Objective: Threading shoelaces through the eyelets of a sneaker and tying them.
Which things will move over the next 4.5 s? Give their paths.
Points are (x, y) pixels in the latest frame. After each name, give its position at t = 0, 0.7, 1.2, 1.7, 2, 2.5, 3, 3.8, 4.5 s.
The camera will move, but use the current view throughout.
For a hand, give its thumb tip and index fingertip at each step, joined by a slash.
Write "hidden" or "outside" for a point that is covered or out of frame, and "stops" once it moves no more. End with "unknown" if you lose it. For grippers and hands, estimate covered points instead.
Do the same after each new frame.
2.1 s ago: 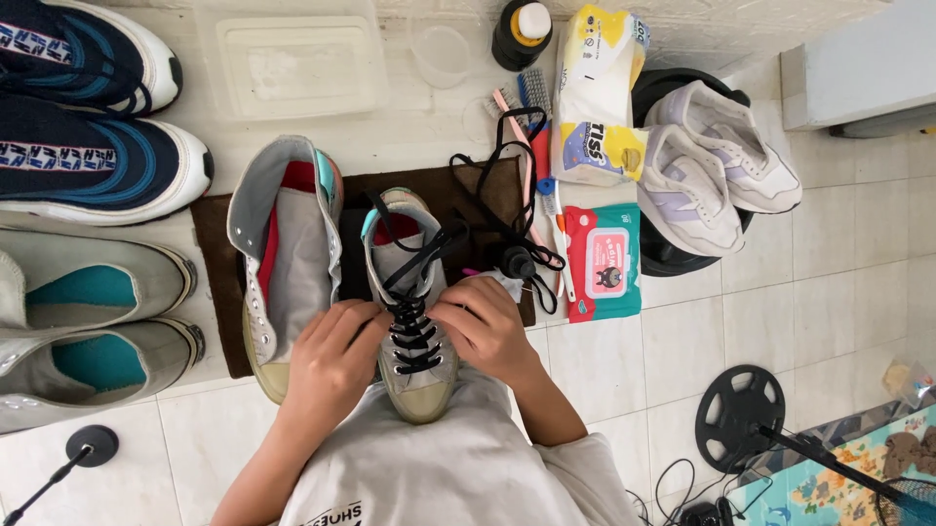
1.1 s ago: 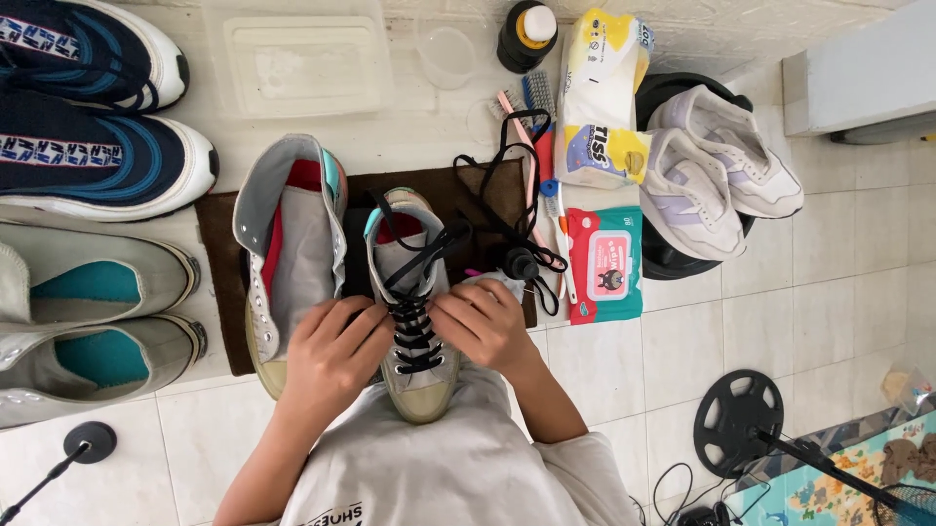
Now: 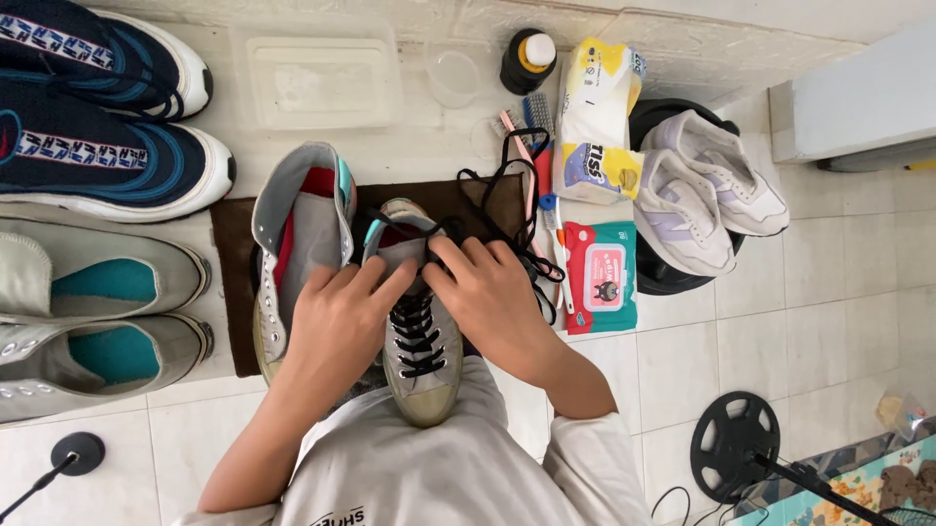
grey high-top sneaker with black laces: (415, 314) (412, 307) (411, 306) (417, 314) (417, 314) (414, 310) (410, 315) (408, 317) (432, 364)
black shoelace threaded in a sneaker: (414, 317) (412, 310) (409, 308) (414, 320) (417, 321) (413, 319) (409, 327) (408, 331) (432, 464)
left hand: (372, 279)/(410, 262) (385, 293)/(392, 311) (359, 299)/(384, 291) (365, 287)/(386, 281) (374, 305)/(395, 290) (371, 292)/(381, 286) (363, 283)/(380, 254) (378, 279)/(384, 287) (378, 342)/(370, 248)
right hand: (442, 257)/(435, 270) (426, 288)/(432, 307) (455, 284)/(435, 294) (456, 255)/(439, 265) (462, 262)/(445, 264) (455, 267)/(430, 239) (427, 264)/(413, 254) (440, 270)/(402, 260) (496, 451)/(498, 459)

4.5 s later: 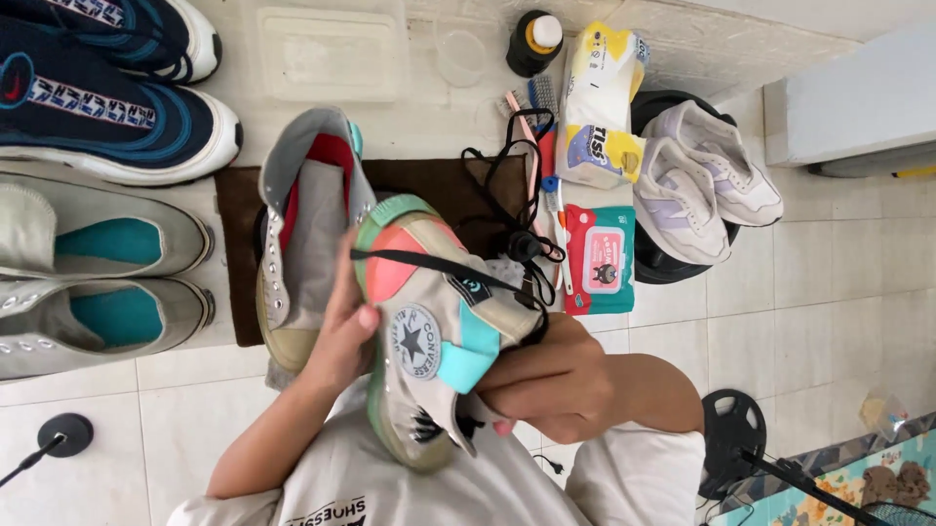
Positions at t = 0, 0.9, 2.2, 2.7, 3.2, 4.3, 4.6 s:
grey high-top sneaker with black laces: (431, 329) (433, 338) (406, 345) (406, 349) (430, 358) (410, 300) (410, 313)
black shoelace threaded in a sneaker: (431, 416) (457, 414) (446, 400) (450, 411) (448, 371) (409, 304) (409, 316)
left hand: (378, 310)/(370, 225) (421, 371)/(413, 297) (366, 331)/(389, 302) (373, 338)/(393, 303) (395, 307)/(441, 300) (396, 436)/(380, 427) (403, 296)/(398, 272)
right hand: (494, 403)/(496, 413) (547, 327)/(519, 353) (519, 362)/(516, 361) (486, 362)/(477, 384) (460, 276)/(467, 296) (446, 220)/(437, 250) (427, 226)/(422, 256)

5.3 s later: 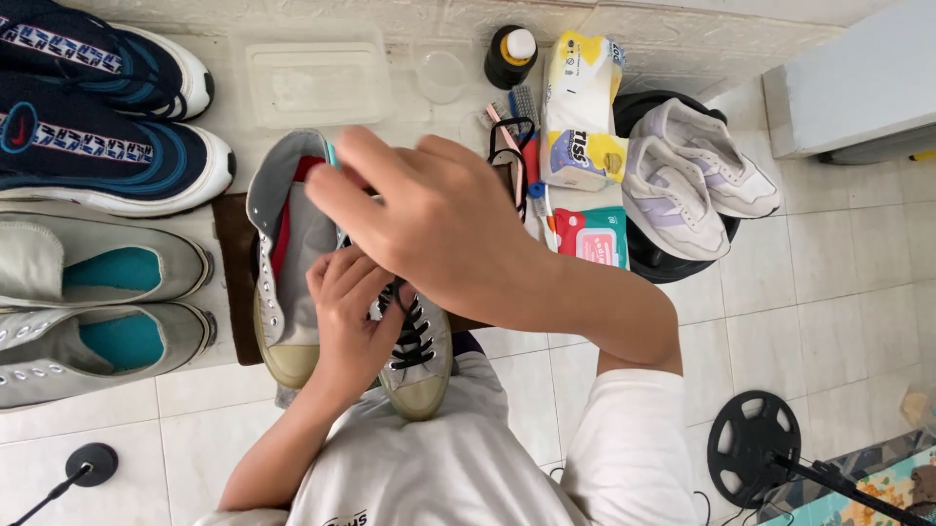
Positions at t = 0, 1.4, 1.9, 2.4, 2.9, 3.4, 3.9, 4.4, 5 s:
grey high-top sneaker with black laces: (414, 324) (403, 307) stops
black shoelace threaded in a sneaker: (405, 314) (401, 296) (403, 305) (402, 293) (394, 283) (395, 289) (397, 295) stops
left hand: (406, 294)/(409, 267) (412, 279)/(398, 244) (392, 280)/(380, 290) (334, 334)/(326, 308) (203, 289)/(176, 291) (388, 286)/(362, 269) (346, 306)/(345, 309) (384, 298)/(391, 299) (371, 285)/(383, 302)
right hand: (348, 187)/(340, 182) (397, 281)/(406, 286) (395, 285)/(393, 305) (421, 278)/(409, 270) (483, 220)/(487, 205) (414, 257)/(405, 241) (451, 254)/(448, 265) (410, 329)/(407, 331) (402, 281)/(390, 285)

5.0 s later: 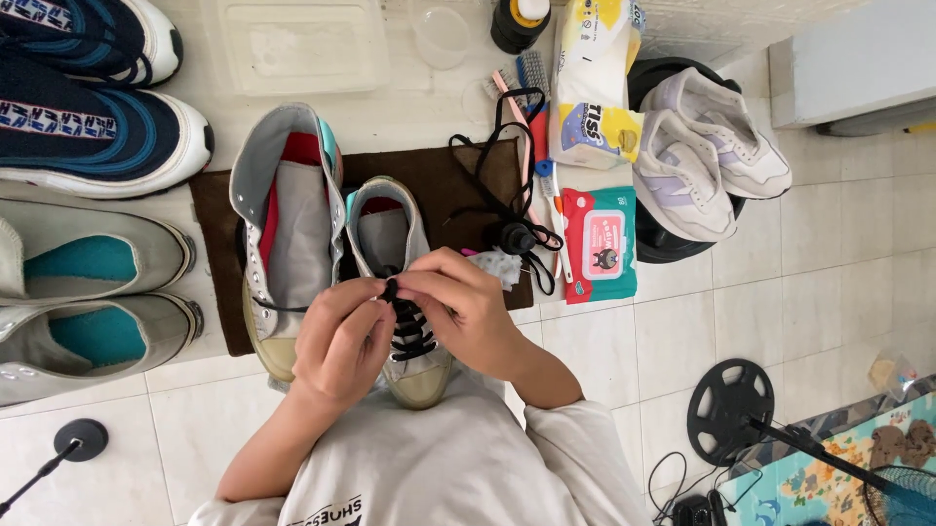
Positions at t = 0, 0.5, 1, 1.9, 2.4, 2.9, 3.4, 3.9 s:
grey high-top sneaker with black laces: (399, 295) (399, 295) (399, 295) (399, 295) (399, 295) (399, 295) (396, 287) (406, 272)
black shoelace threaded in a sneaker: (398, 298) (402, 310) (401, 305) (401, 302) (402, 302) (389, 299) outside outside
left hand: (373, 284)/(386, 303) (385, 306)/(360, 288) (375, 304)/(349, 285) (347, 301)/(327, 321) (286, 345)/(322, 334) (333, 316)/(330, 317) (299, 326)/(290, 302) (353, 397)/(336, 358)
right hand: (406, 279)/(393, 284) (414, 299)/(397, 311) (437, 281)/(442, 294) (476, 249)/(455, 267) (493, 241)/(468, 256) (500, 237)/(479, 241) (432, 380)/(451, 365) (414, 388)/(422, 341)

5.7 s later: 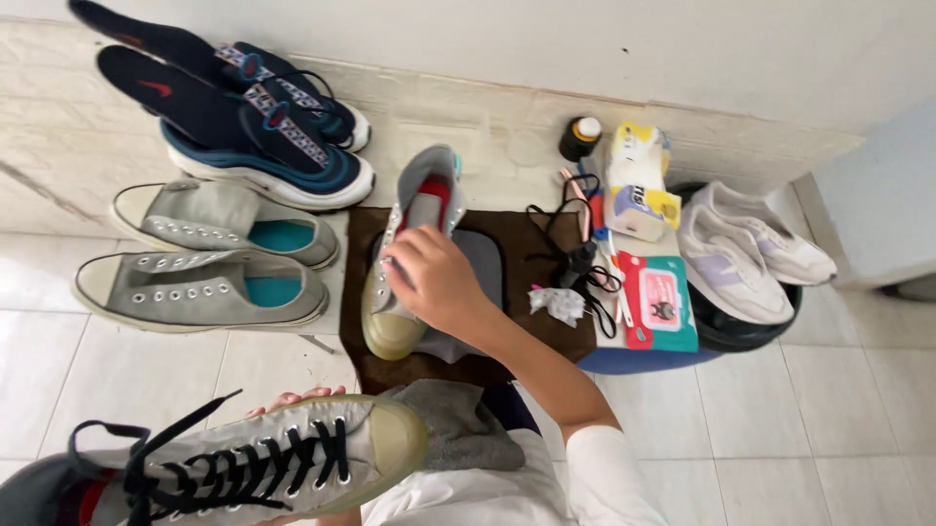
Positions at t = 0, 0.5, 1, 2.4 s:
grey high-top sneaker with black laces: hidden hidden (198, 442) (222, 41)
right hand: (386, 268)/(384, 260) (384, 233)/(393, 186) (360, 470)/(296, 362) (330, 116)/(304, 38)

